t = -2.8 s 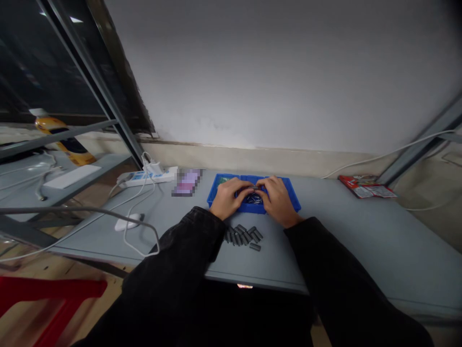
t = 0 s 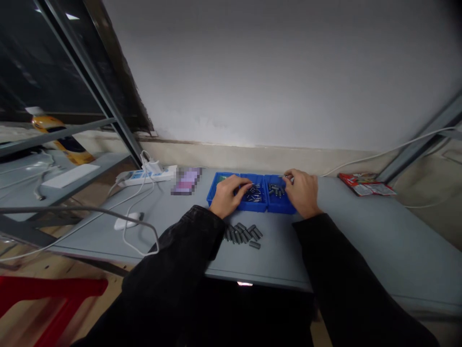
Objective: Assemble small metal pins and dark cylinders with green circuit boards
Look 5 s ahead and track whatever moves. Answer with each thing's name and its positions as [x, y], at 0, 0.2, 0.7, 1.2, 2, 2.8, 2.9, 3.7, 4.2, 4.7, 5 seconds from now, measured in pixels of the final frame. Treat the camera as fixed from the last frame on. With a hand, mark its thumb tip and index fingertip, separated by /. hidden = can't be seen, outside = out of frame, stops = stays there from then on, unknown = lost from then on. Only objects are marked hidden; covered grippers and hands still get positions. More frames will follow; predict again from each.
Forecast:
small dark cylinder: hidden hidden hidden [236, 225] [239, 222] [248, 197] [253, 193] [259, 188] stops
left hand: [251, 186]/[252, 185] [251, 187]/[252, 185] [251, 187]/[248, 188] [250, 186]/[233, 196] [252, 190]/[235, 199] [241, 182]/[244, 193] [240, 181]/[247, 181] [227, 186]/[239, 180] [229, 189]/[242, 192] [241, 187]/[248, 194] [242, 189]/[250, 194]
right hand: [285, 175]/[284, 174] [284, 173]/[281, 167] [234, 233]/[241, 230] [236, 228]/[241, 228] [240, 223]/[242, 226] [251, 201]/[245, 200] [256, 196]/[250, 195] [262, 191]/[257, 189] stops

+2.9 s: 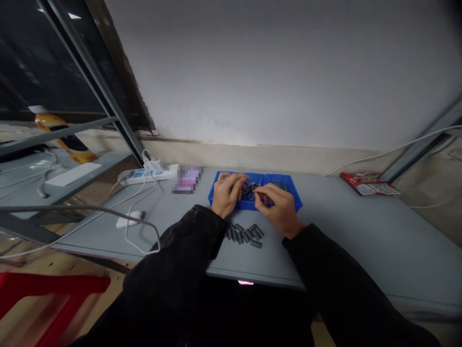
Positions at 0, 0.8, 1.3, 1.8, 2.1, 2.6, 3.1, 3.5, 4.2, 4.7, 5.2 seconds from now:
small dark cylinder: [255, 192] [261, 187] [261, 187] [260, 187] [261, 186] [260, 186] [261, 183] [259, 187] stops
left hand: [241, 180]/[249, 179] [228, 185]/[240, 179] [231, 188]/[243, 191] [242, 186]/[249, 193] [244, 188]/[251, 193] [237, 195]/[251, 195] [245, 194]/[257, 191] [256, 191]/[257, 186] stops
right hand: [257, 195]/[252, 194] [264, 190]/[258, 188] [264, 189]/[259, 187] [264, 190]/[259, 187] [264, 189]/[259, 187] [264, 189]/[258, 186] [267, 184]/[262, 183] [264, 187]/[261, 186] [261, 189]/[256, 190] [259, 190]/[256, 186] [259, 191]/[255, 186]

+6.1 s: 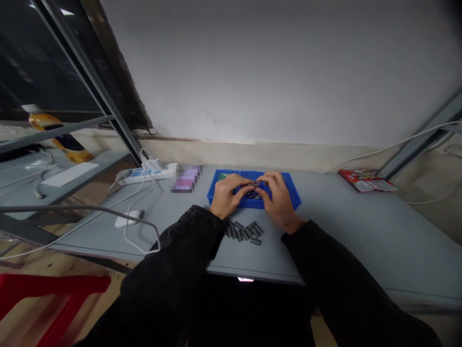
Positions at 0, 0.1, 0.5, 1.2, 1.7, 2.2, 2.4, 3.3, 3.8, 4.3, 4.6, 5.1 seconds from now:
small dark cylinder: [256, 184] [255, 184] [256, 184] [256, 185] [282, 184] hidden hidden hidden hidden hidden hidden hidden
small dark cylinder: hidden hidden hidden hidden hidden hidden hidden [242, 219] [247, 199] [256, 192] [257, 189] [257, 188]
left hand: [254, 187]/[255, 185] [255, 188]/[256, 185] [255, 188]/[256, 185] [255, 188]/[256, 185] [251, 183]/[245, 189] [247, 181]/[231, 193] [247, 182]/[231, 194] [250, 184]/[233, 196] [247, 185]/[245, 192] [257, 193]/[253, 190] [255, 191]/[254, 187] [256, 193]/[257, 189]
right hand: [259, 187]/[256, 183] [259, 186]/[256, 185] [259, 186]/[257, 186] [258, 186]/[256, 191] [284, 179]/[285, 182] [251, 212]/[254, 215] [242, 225]/[243, 224] [244, 221]/[245, 220] [249, 202]/[247, 200] [259, 193]/[253, 191] [262, 191]/[255, 188] [260, 189]/[258, 193]

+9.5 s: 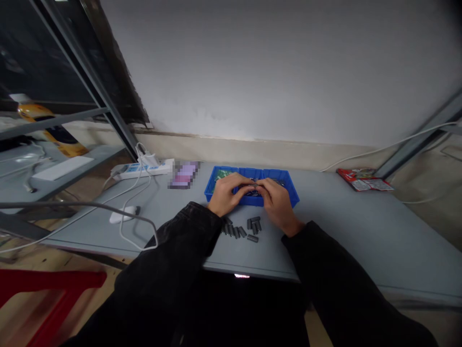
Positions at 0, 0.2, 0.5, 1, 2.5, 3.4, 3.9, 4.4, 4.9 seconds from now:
small dark cylinder: [256, 184] [255, 183] [255, 183] [255, 183] [256, 184] [256, 184] [256, 183] [286, 180] hidden
right hand: [258, 187]/[253, 188] [257, 188]/[253, 183] [258, 187]/[254, 186] [257, 188]/[255, 183] [258, 186]/[255, 186] [257, 187]/[254, 188] [260, 184]/[256, 187] [287, 178]/[286, 180] [248, 212]/[250, 214]

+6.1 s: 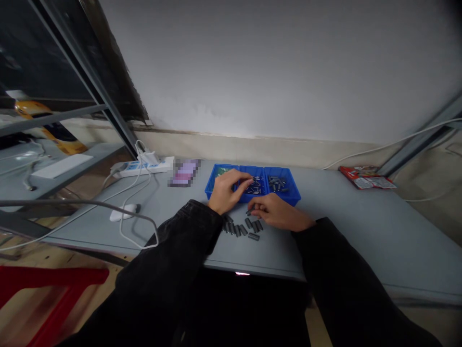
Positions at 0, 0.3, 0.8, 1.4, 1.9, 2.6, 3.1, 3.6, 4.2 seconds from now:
small dark cylinder: [249, 213] [253, 190] [258, 184] stops
right hand: [253, 212]/[250, 214] [254, 195]/[251, 193] [260, 188]/[259, 180] [259, 187]/[257, 185] [261, 186]/[258, 189] [260, 187]/[259, 183] [260, 185]/[258, 189] [260, 186]/[258, 186] [260, 186]/[258, 185]

